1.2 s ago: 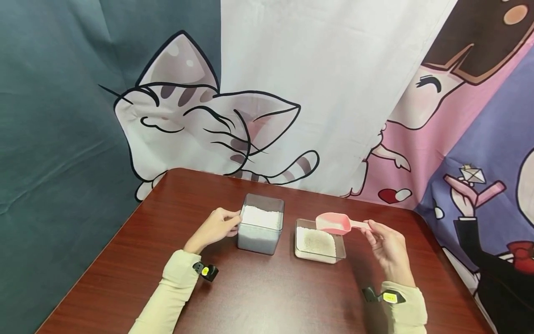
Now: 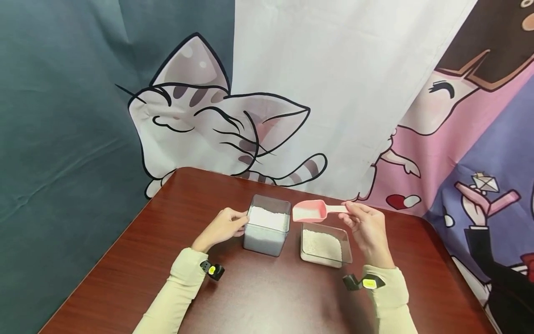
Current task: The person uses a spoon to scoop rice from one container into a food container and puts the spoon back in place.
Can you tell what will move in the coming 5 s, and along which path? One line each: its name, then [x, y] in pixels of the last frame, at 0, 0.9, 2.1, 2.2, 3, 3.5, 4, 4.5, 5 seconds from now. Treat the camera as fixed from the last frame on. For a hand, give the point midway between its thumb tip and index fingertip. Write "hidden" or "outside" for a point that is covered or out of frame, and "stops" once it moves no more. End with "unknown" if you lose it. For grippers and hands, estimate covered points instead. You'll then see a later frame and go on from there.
pink plastic scoop: [315, 211] [288, 205] [275, 211] [274, 211] [273, 213] [270, 214] [269, 214] [271, 213] [274, 212]
right hand: [346, 204] [309, 190] [286, 198] [284, 199] [281, 201] [284, 202] [292, 204] [299, 207] [301, 204]

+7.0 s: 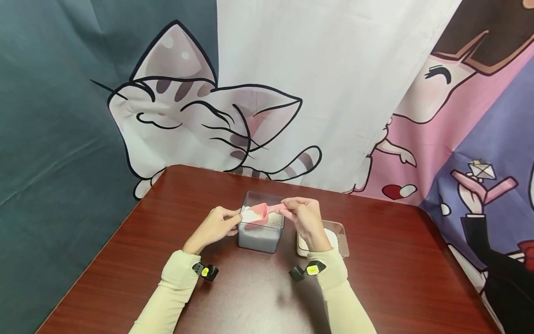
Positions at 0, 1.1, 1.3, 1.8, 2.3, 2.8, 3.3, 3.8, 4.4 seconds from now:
pink plastic scoop: [260, 213] [271, 206] [272, 206] [281, 202] [309, 204] [334, 216] [350, 219] [349, 225] [348, 230]
right hand: [282, 203] [300, 202] [301, 201] [311, 197] [342, 200] [369, 213] [384, 218] [381, 224] [379, 225]

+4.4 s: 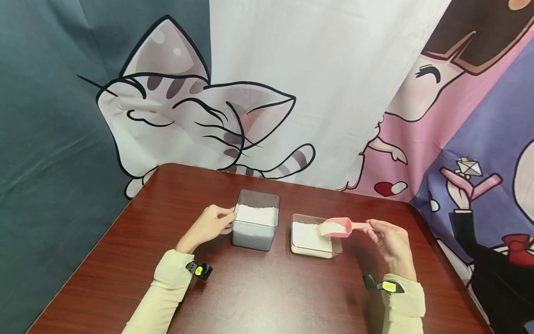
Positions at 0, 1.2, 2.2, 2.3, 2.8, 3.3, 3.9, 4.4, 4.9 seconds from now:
pink plastic scoop: [341, 227] [344, 224] [276, 201] [274, 201] [265, 208] [261, 210] [256, 211] [259, 210] [261, 208]
right hand: [371, 222] [373, 217] [299, 186] [293, 186] [276, 194] [273, 196] [277, 198] [285, 201] [288, 200]

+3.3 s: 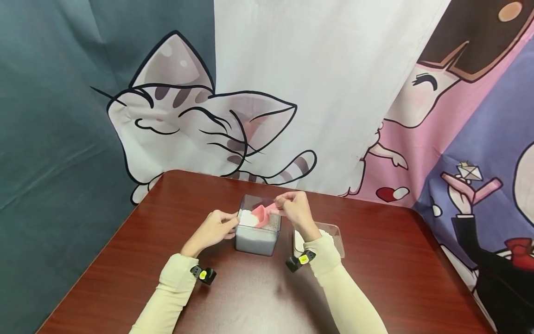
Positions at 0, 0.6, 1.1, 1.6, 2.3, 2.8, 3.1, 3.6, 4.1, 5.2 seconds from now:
pink plastic scoop: [264, 214] [259, 215] [261, 214] [264, 212] [268, 209] [281, 205] [297, 203] [324, 211] [346, 221] [350, 231]
right hand: [275, 201] [279, 202] [287, 205] [290, 204] [296, 202] [311, 198] [327, 198] [356, 208] [379, 220] [383, 228]

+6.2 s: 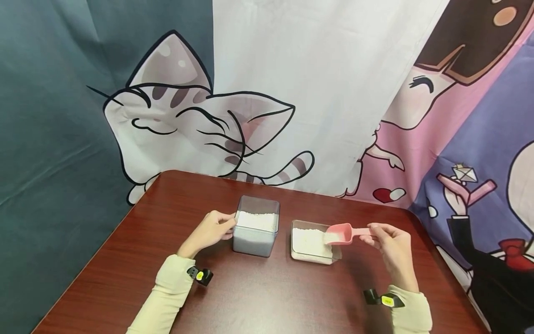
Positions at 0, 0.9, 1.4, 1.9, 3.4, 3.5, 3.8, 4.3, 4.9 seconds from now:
pink plastic scoop: [344, 234] [338, 232] [329, 222] [298, 207] [259, 219] stops
right hand: [371, 226] [370, 227] [362, 219] [327, 199] [271, 209] [270, 209] [271, 208] [278, 207] [284, 206]

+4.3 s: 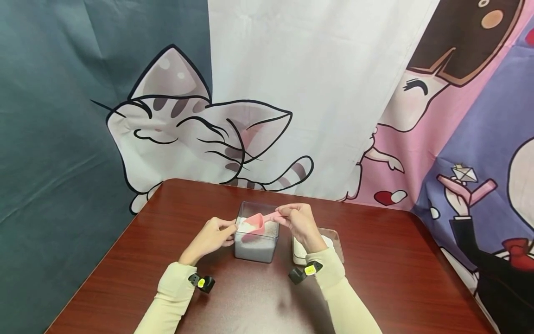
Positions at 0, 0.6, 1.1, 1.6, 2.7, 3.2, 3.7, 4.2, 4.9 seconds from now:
pink plastic scoop: [257, 223] [258, 220] [260, 220] [266, 216] [309, 221] [318, 229] [322, 231] [325, 234] [325, 236]
right hand: [277, 211] [283, 210] [286, 211] [294, 208] [340, 217] [349, 225] stops

